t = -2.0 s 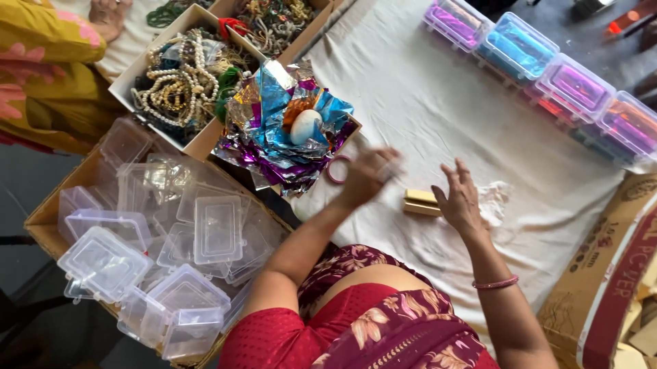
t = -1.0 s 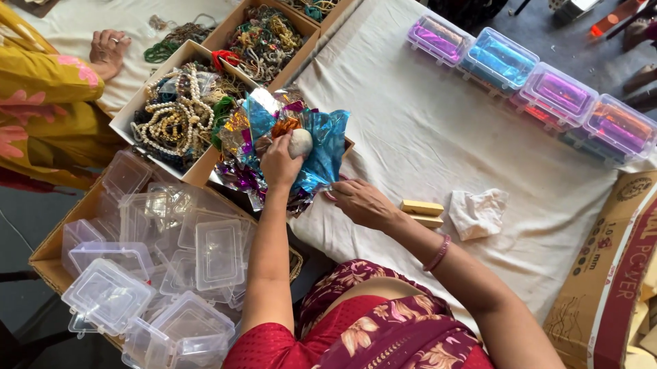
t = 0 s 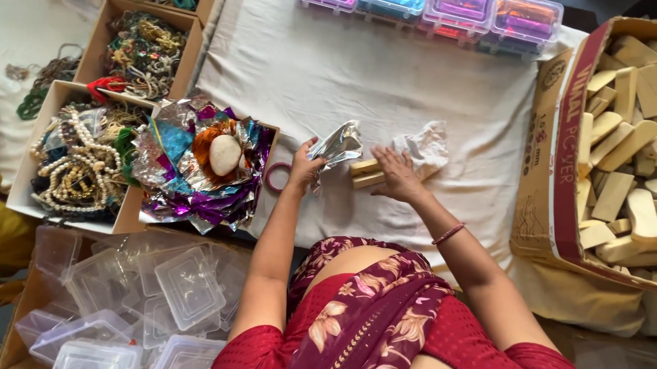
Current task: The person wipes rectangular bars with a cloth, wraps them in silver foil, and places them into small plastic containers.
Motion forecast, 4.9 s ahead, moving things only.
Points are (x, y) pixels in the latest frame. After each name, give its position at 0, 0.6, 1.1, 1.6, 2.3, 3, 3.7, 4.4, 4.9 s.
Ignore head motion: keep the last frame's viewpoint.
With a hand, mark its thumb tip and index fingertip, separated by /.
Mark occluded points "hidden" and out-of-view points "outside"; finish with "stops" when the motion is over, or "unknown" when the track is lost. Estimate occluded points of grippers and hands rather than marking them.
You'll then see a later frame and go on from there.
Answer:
blue and silver foil sheet: (337, 147) (349, 141) (387, 175) (362, 150) (368, 149) (367, 152) (369, 142) stops
pair of cream rectangular bars: (368, 173) (383, 178) (380, 167) (379, 180) (381, 167) (373, 176) (374, 172) hidden hidden
left hand: (326, 159)/(318, 138) (335, 155)/(340, 147) (368, 171)/(370, 159) (348, 130)/(334, 116) (363, 202)/(353, 145) (362, 173)/(344, 141) (368, 186)/(369, 165) (366, 167)/(361, 166) (367, 169)/(359, 168)
right hand: (371, 192)/(372, 145) (390, 192)/(392, 172) (384, 183)/(385, 159) (385, 195)/(384, 174) (385, 183)/(388, 161) (381, 188)/(377, 168) (382, 183)/(387, 176) (382, 166)/(388, 163) (384, 167)/(389, 163)

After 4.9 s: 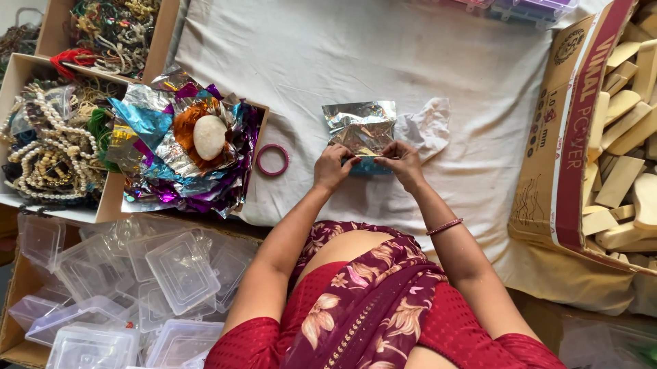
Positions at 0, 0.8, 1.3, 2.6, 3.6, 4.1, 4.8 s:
left hand: (360, 159)/(351, 158) (354, 153)/(352, 150) (322, 109)/(310, 96) (359, 166)/(364, 156) (351, 164)/(357, 145) (356, 165)/(360, 147) (354, 170)/(355, 148)
right hand: (378, 158)/(383, 153) (372, 166)/(365, 160) (370, 170)/(364, 161) (373, 167)/(371, 148) (377, 166)/(368, 147) (377, 163)/(376, 144) (368, 150)/(368, 132)

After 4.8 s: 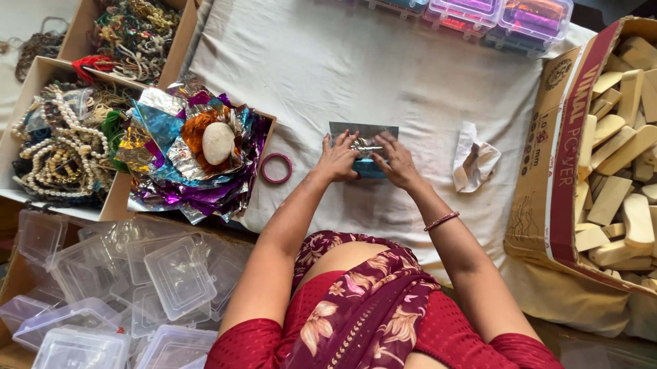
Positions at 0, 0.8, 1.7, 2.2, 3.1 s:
blue and silver foil sheet: (364, 150) (364, 148) (366, 158) (365, 157) (372, 166)
left hand: (356, 179)/(358, 158) (363, 186)/(368, 135) (366, 173)/(356, 165) (360, 168)/(359, 161) (361, 160)/(369, 150)
right hand: (371, 158)/(371, 142) (375, 172)/(367, 157) (375, 149)/(372, 144) (375, 152)/(369, 150) (380, 167)/(372, 155)

